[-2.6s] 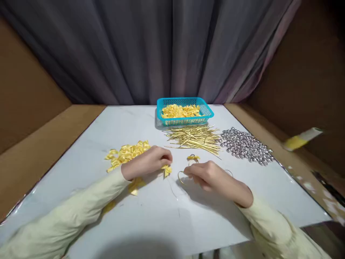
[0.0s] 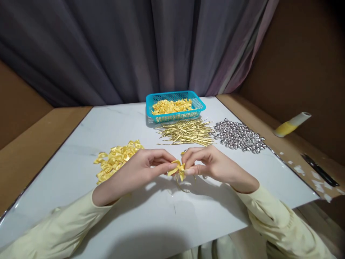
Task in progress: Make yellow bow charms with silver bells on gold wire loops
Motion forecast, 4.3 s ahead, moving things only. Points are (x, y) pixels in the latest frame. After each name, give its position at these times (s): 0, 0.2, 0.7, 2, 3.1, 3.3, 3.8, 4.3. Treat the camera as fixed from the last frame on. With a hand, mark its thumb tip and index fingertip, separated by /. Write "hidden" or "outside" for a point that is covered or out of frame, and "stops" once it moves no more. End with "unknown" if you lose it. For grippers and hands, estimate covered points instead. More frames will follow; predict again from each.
yellow ribbon bow: (178, 169) (180, 169) (180, 169) (182, 183) (179, 177) stops
gold wire loop with silver bell: (185, 181) (184, 177) (184, 179) (186, 191) (181, 184) (182, 183) (183, 181) (185, 182)
left hand: (178, 165)/(180, 168) (179, 168)/(181, 161) (181, 175)/(182, 170) (185, 186)/(182, 188) (180, 178)/(177, 182) (181, 177)/(178, 180) stops
right hand: (184, 173)/(187, 178) (184, 169)/(185, 174) (183, 172)/(183, 177) (198, 183)/(195, 190) (187, 176)/(183, 178) (186, 174)/(184, 177) (189, 171)/(186, 177) (190, 172)/(188, 177)

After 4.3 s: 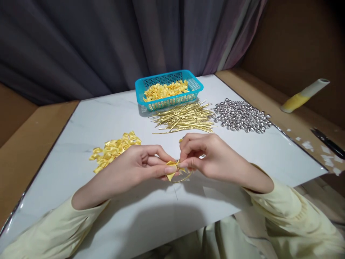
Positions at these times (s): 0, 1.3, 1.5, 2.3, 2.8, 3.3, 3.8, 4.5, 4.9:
yellow ribbon bow: (174, 168) (173, 170) (173, 169) (172, 166) (173, 165) (169, 153) (150, 148) (143, 143) (142, 141)
gold wire loop with silver bell: (181, 173) (181, 174) (181, 173) (180, 170) (181, 169) (173, 158) (145, 167) (144, 162) (145, 157)
sewing needle with thread: (176, 194) (176, 194) (176, 194) (176, 194) (176, 194) (176, 194) (172, 189) (167, 180) (180, 190)
left hand: (176, 169)/(172, 170) (176, 173)/(173, 172) (177, 171)/(173, 169) (177, 165)/(173, 167) (176, 164)/(173, 166) (170, 156)/(165, 159) (151, 152)/(146, 154) (136, 155)/(134, 150) (132, 152)/(137, 146)
right hand: (186, 162)/(184, 168) (186, 162)/(182, 171) (187, 160)/(182, 169) (182, 161)/(181, 165) (185, 159)/(183, 165) (184, 151)/(175, 134) (165, 190)/(161, 184) (168, 196)/(179, 207) (183, 215)/(191, 233)

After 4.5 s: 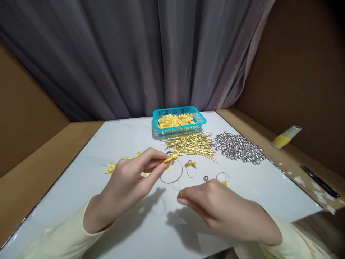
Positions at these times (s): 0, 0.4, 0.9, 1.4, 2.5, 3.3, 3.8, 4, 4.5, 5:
yellow ribbon bow: (172, 158) (171, 156) (176, 157) (175, 155) (179, 162) (182, 165) (183, 166) (180, 163) (177, 160) (183, 168)
gold wire loop with silver bell: (171, 171) (172, 168) (175, 172) (171, 168) (177, 175) (181, 177) (179, 176) (178, 175) (177, 171) (183, 179)
sewing needle with thread: (178, 196) (190, 205) (206, 187) hidden (207, 208) (187, 217) hidden hidden hidden hidden
left hand: (167, 165)/(166, 161) (164, 163)/(168, 159) (165, 167)/(172, 163) (172, 161)/(170, 161) (170, 168)/(176, 167) (175, 175)/(180, 177) (176, 177)/(180, 180) (173, 174)/(179, 178) (173, 170)/(176, 175) (176, 174)/(180, 177)
right hand: (185, 202)/(192, 214) (198, 216)/(203, 233) (209, 189)/(211, 204) (220, 205)/(218, 224) (213, 213)/(211, 224) (182, 177)/(178, 172) (178, 172)/(178, 181) (185, 185)/(183, 199) unknown

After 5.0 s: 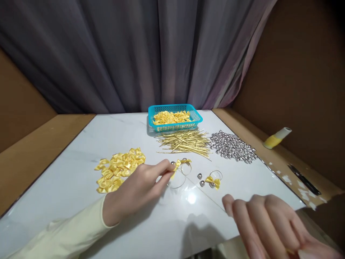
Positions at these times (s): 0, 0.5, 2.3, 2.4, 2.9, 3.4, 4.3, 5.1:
yellow ribbon bow: (176, 166) (181, 177) (175, 169) (175, 168) (177, 167) (176, 159) (181, 174) (181, 177)
gold wire loop with silver bell: (176, 177) (181, 187) (169, 181) (172, 179) (175, 178) (175, 170) (180, 185) (183, 186)
sewing needle with thread: hidden (227, 212) (238, 162) (242, 165) (229, 190) (213, 185) (187, 178) (191, 174)
left hand: (170, 172)/(173, 175) (177, 179)/(177, 183) (169, 169)/(178, 167) (169, 169)/(178, 166) (172, 170)/(180, 165) (167, 169)/(178, 160) (178, 175)/(186, 173) (177, 179)/(187, 174)
right hand: (299, 240)/outside (229, 208)/(221, 201) (255, 160)/(249, 154) (257, 159)/(255, 154) (234, 184)/(235, 189) (180, 230)/(178, 233) (198, 189)/(190, 182) (204, 190)/(189, 176)

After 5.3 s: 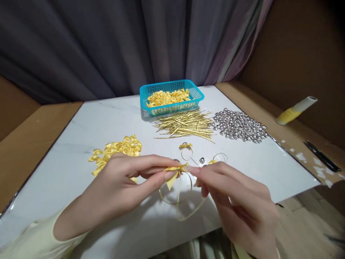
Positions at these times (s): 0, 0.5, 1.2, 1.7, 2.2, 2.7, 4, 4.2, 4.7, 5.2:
gold wire loop with silver bell: (176, 189) (176, 184) (181, 182) (182, 183) (181, 184) (179, 187) stops
sewing needle with thread: (195, 163) (193, 157) (193, 156) (193, 156) (192, 155) (196, 163) (190, 182) (190, 177) (188, 173) (188, 172)
left hand: (169, 171)/(183, 167) (168, 176)/(183, 169) (171, 176)/(182, 170) (173, 177)/(183, 169) (173, 173)/(183, 170) (172, 172)/(181, 170) (183, 175)/(185, 174) (179, 174)/(184, 174) (180, 175)/(185, 172) (180, 178)/(184, 174)
right hand: (212, 185)/(189, 169) (191, 181)/(182, 173) (197, 174)/(184, 174) (203, 176)/(184, 176) (196, 173)/(185, 177) (203, 171)/(199, 168) (206, 189)/(192, 193) (203, 183)/(191, 185) (203, 183)/(191, 184) (199, 182)/(190, 183)

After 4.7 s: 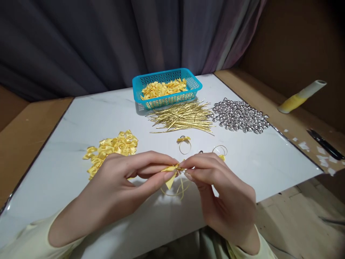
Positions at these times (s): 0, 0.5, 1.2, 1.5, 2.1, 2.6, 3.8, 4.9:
yellow ribbon bow: (173, 171) (173, 172) (175, 174) (173, 178) stops
gold wire loop with silver bell: (173, 184) (172, 187) (175, 193) (176, 190) (176, 187) (177, 190) (177, 185) (180, 187)
sewing needle with thread: (182, 170) (182, 170) (192, 156) stops
left hand: (173, 172)/(179, 169) (174, 176)/(178, 171) (172, 177)/(180, 175) (172, 178)/(180, 176) (176, 178)/(184, 176) (177, 182)/(184, 176) (179, 173)/(181, 174) (179, 177)/(181, 175)
right hand: (198, 179)/(184, 183) (195, 179)/(183, 182) (200, 184)/(184, 175) (190, 180)/(180, 178) (190, 175)/(181, 179) (190, 176)/(180, 178) (192, 177)/(181, 179) (191, 178)/(181, 183)

